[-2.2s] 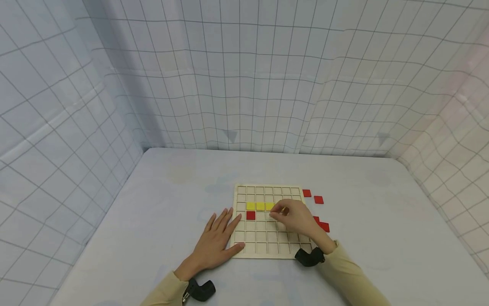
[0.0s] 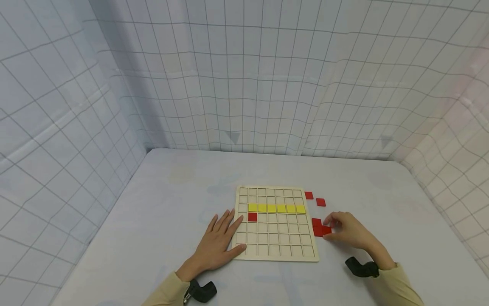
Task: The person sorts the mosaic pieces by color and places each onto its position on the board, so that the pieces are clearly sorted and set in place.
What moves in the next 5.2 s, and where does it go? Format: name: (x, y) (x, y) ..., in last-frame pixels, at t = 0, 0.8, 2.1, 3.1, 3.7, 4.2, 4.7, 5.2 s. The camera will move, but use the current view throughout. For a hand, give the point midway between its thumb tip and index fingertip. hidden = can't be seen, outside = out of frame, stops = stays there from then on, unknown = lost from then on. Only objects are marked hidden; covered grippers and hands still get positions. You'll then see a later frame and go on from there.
red square mosaic tile: (326, 230) (329, 229) (332, 229) (307, 221) (283, 218) (271, 217) (264, 217) (263, 218)
right hand: (316, 232) (319, 231) (325, 230) (302, 222) (277, 218) (266, 216) (258, 217) (257, 216)

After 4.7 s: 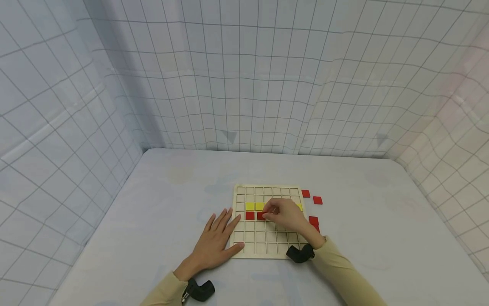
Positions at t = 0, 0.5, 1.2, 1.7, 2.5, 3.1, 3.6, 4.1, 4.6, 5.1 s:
right hand: (256, 216) (254, 215) (254, 214) (254, 215) (275, 215) (303, 220) (309, 226) (310, 227) (311, 230) (312, 232)

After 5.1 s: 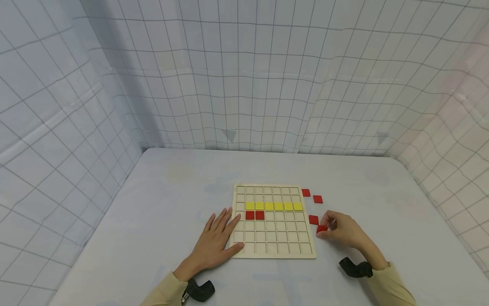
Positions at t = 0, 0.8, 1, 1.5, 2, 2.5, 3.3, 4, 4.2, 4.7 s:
red square mosaic tile: (322, 229) (320, 227) (316, 224) (294, 217) (275, 214) (270, 215) stops
right hand: (312, 231) (312, 225) (309, 223) (287, 216) (270, 214) (264, 213) (265, 214) (276, 210) (282, 210) (294, 214)

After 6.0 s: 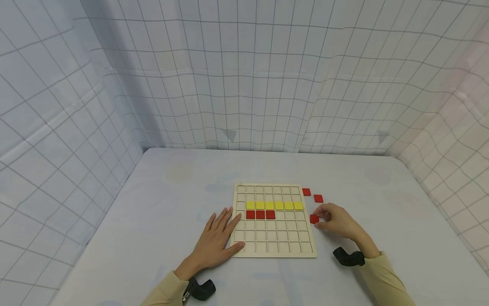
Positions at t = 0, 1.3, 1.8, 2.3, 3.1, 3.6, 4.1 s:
red square mosaic tile: (314, 218) (316, 219) (315, 215) (304, 211) (285, 213) (281, 214) (281, 215)
right hand: (307, 221) (310, 218) (309, 214) (299, 211) (281, 212) (276, 212) (275, 213)

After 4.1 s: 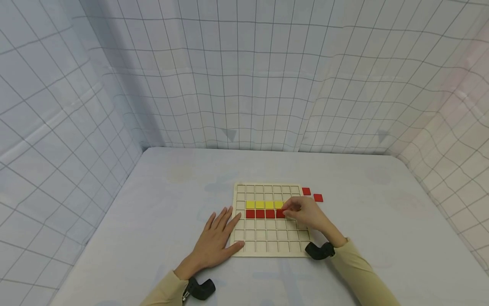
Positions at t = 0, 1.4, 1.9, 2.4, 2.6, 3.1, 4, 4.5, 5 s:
right hand: (275, 213) (276, 214) (289, 207) (303, 200) (305, 200) (309, 202) (312, 200) stops

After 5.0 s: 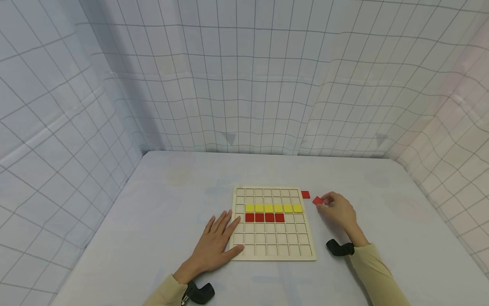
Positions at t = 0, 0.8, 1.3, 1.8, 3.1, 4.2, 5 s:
red square mosaic tile: (318, 201) (316, 204) (305, 207) (294, 214) (290, 217) stops
right hand: (313, 203) (311, 204) (300, 208) (289, 214) (284, 215) (293, 203) (298, 196)

